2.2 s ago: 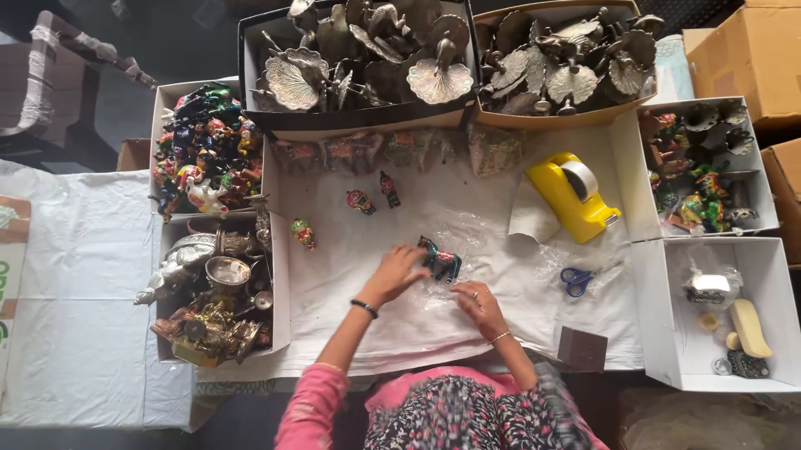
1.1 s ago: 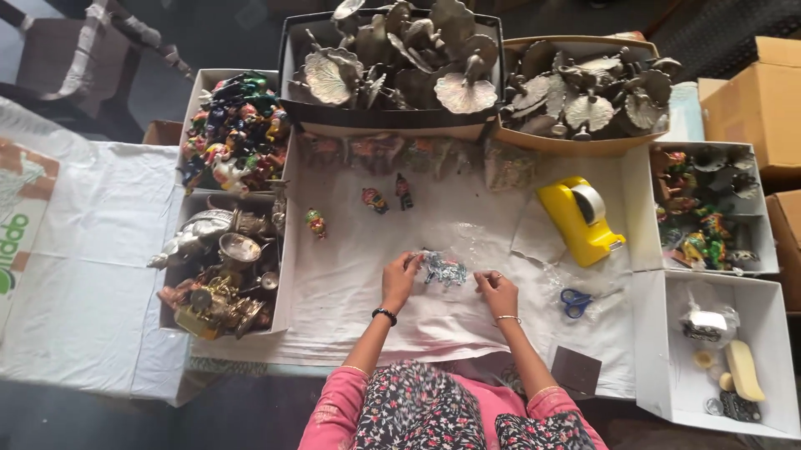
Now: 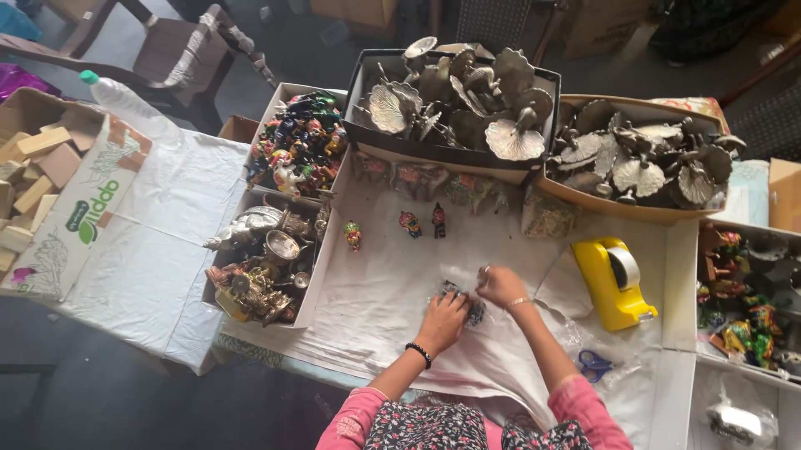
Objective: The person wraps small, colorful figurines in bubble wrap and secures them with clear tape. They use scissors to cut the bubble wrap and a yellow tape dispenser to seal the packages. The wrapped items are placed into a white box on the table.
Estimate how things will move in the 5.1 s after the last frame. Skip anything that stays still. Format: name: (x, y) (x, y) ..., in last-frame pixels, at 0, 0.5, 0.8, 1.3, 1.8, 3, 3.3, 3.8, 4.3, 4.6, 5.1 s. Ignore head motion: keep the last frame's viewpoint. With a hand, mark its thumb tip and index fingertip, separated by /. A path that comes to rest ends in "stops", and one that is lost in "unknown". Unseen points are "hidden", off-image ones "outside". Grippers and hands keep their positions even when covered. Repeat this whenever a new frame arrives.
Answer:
clear bubble wrap sheet: (466, 295) (460, 297) (467, 316) (469, 321) (469, 314) (466, 305) (466, 305) (464, 306) (464, 306) (465, 313) (454, 308)
left hand: (465, 317)/(470, 299) (453, 311)/(460, 307) (443, 310)/(453, 290) (450, 336)/(460, 331) (458, 333)/(460, 332) (457, 330)/(465, 324) (454, 336)/(471, 323) (454, 338)/(471, 325) (455, 342)/(479, 331) (455, 342)/(478, 334) (462, 345)/(470, 335)
right hand: (478, 290)/(481, 281) (473, 314)/(469, 300) (483, 336)/(470, 323) (565, 349)/(561, 337) (650, 317)/(658, 314) (602, 360)/(614, 352) (521, 347)/(498, 339) (520, 348)/(499, 345) (521, 347)/(502, 341) (509, 350)/(504, 346) (472, 322)/(482, 303)

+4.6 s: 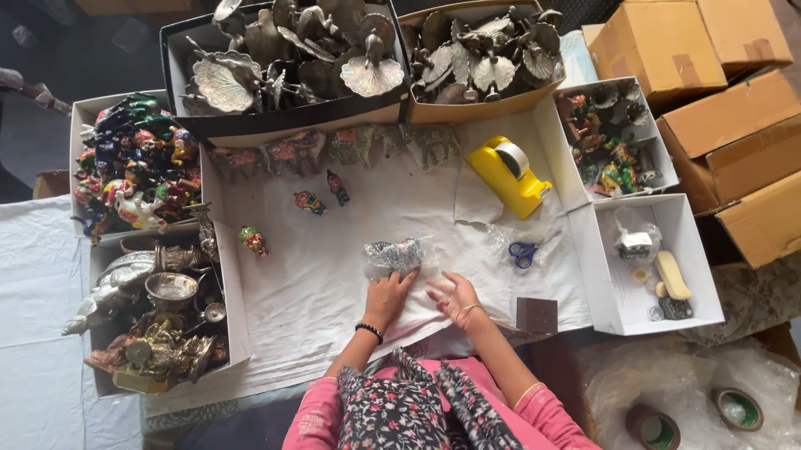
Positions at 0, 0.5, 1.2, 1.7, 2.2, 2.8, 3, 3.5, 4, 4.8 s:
painted dark teal horse figurine: (396, 255) (390, 255) (406, 250) (411, 277) (412, 281) (409, 278) (412, 280) (414, 271) stops
clear bubble wrap sheet: (398, 255) (387, 255) (405, 248) (411, 279) (413, 284) (409, 282) (412, 283) (415, 278) (413, 278) (409, 276)
left hand: (401, 284)/(417, 267) (408, 284)/(411, 272) (400, 250)/(404, 247) (409, 263)/(409, 254) (417, 256)/(418, 249) (410, 257)/(411, 255) (419, 271)/(411, 252) (418, 275)/(406, 248) (416, 270)/(403, 249) (416, 271)/(392, 246)
right hand: (449, 267)/(444, 267) (407, 260)/(409, 239) (417, 269)/(418, 255) (423, 257)/(428, 252) (430, 256)/(428, 250) (539, 178)/(538, 169) (530, 184)/(533, 183) (550, 199)/(559, 182) (515, 228)/(519, 217) (433, 220)/(423, 238)

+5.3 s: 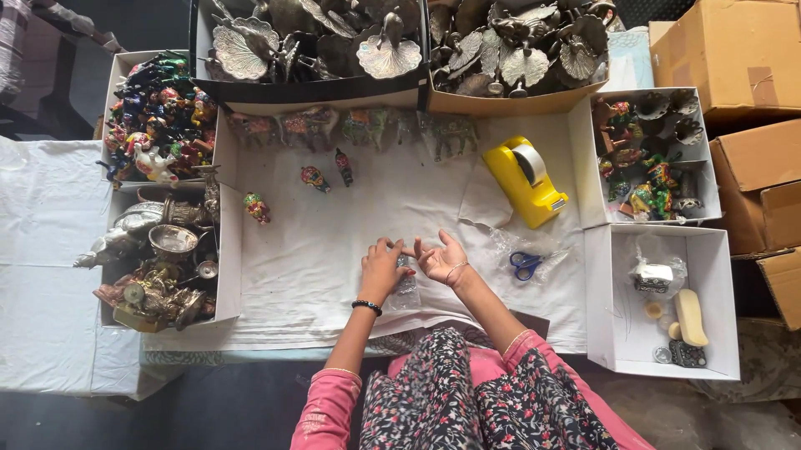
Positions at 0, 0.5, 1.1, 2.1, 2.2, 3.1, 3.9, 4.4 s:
left hand: (411, 273)/(402, 240) (413, 274)/(398, 246) (409, 275)/(398, 252) (385, 255)/(369, 242) (382, 256)/(372, 248) (389, 263)/(385, 258) (395, 279)/(384, 262) (387, 278)/(377, 254)
right hand: (441, 226)/(401, 248) (429, 258)/(416, 230) (427, 257)/(396, 234) (557, 193)/(556, 192) (559, 194)/(558, 193) (567, 214)/(586, 196) (401, 261)/(412, 211) (366, 246)/(378, 210)

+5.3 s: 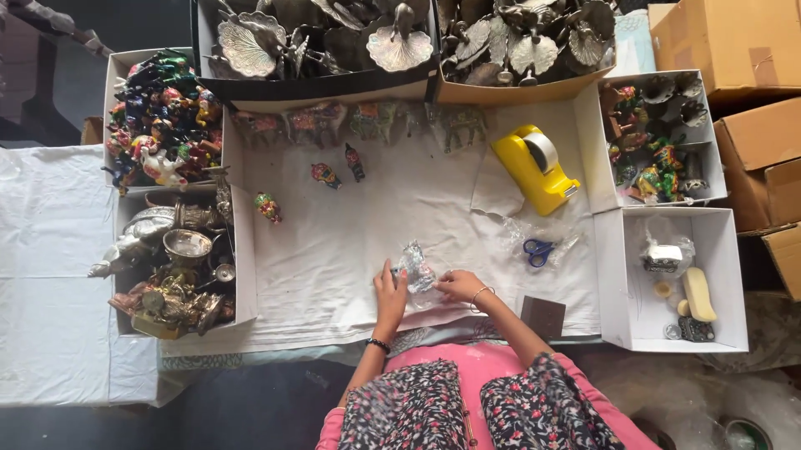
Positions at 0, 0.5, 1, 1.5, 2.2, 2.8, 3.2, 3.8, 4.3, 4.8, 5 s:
painted dark teal horse figurine: (417, 270) (418, 275) (401, 260) (403, 258) (400, 259) (397, 254) (398, 259) stops
clear bubble wrap sheet: (418, 274) (418, 275) (402, 260) (403, 256) (400, 258) (397, 251) (398, 256) stops
left hand: (404, 275)/(386, 258) (424, 307)/(419, 256) (396, 263)/(398, 247) (394, 255)/(395, 236) (394, 250)/(393, 240) (392, 257)/(381, 249) (374, 255)/(376, 245) (365, 256)/(373, 240) (371, 253)/(377, 244) stops
right hand: (434, 285)/(438, 289) (430, 255)/(429, 262) (413, 250)/(414, 247) (408, 256)/(414, 247) (408, 249)/(410, 245) (410, 244)/(413, 240) (408, 245)/(411, 240) stops

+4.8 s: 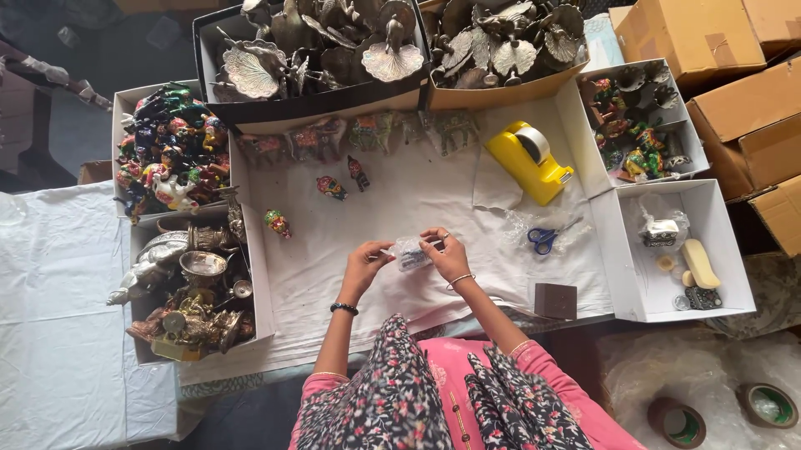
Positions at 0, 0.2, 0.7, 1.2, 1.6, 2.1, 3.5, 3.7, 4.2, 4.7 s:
painted dark teal horse figurine: (413, 256) (414, 256) (412, 254) (417, 260) (414, 266) (417, 246) (418, 245) (423, 234) (446, 217) (448, 216)
clear bubble wrap sheet: (411, 255) (411, 254) (411, 253) (417, 259) (414, 266) (417, 246) (418, 245) (423, 234) (446, 217) (448, 216)
left hand: (393, 258)/(394, 244) (391, 253)/(392, 245) (398, 249)/(395, 243) (409, 249)/(410, 258) (408, 255)/(403, 256) (420, 267)/(427, 261) (430, 259)/(425, 254) (437, 249)/(430, 244) (454, 230)/(452, 226) (457, 224)/(455, 223)
right hand: (421, 243)/(422, 236) (421, 243)/(422, 236) (422, 244)/(425, 236) (421, 253)/(420, 240) (420, 273)/(411, 253) (436, 273)/(431, 267) (574, 180)/(570, 178) (575, 185)/(589, 172) (564, 211)/(582, 201) (475, 227)/(479, 204)

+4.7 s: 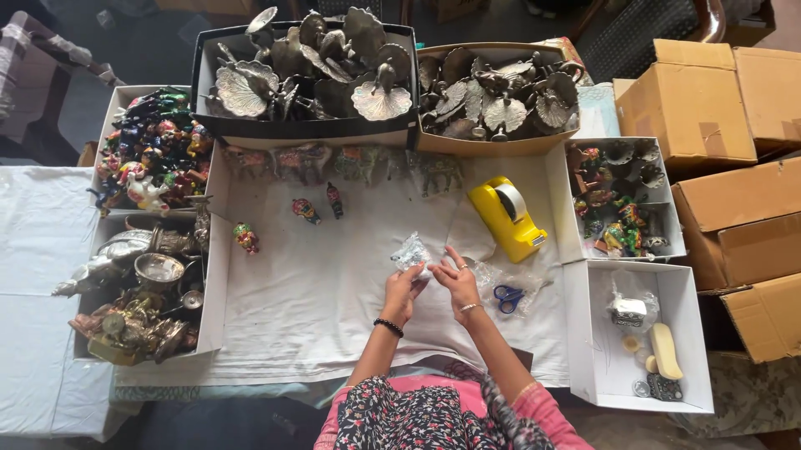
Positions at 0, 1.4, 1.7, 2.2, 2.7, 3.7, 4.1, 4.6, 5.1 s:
painted dark teal horse figurine: (412, 255) (425, 261) (421, 267) (361, 231) (309, 166) (435, 254) (416, 264) (427, 286) (427, 287)
clear bubble wrap sheet: (412, 255) (425, 261) (421, 267) (361, 231) (309, 166) (435, 254) (419, 264) (427, 286) (427, 287)
left hand: (418, 265)/(419, 262) (429, 274)/(427, 268) (428, 294)/(403, 257) (359, 240)/(356, 235) (296, 175)/(303, 169) (430, 256)/(433, 251) (401, 253)/(413, 261) (429, 259)/(417, 272) (421, 179)/(418, 183)
right hand: (433, 271)/(445, 248) (438, 255)/(430, 255) (435, 253)/(432, 256) (412, 260)/(403, 264) (415, 273)/(410, 272) (450, 234)/(449, 222) (434, 264)/(428, 253) (434, 257)/(430, 254) (439, 264)/(435, 260)

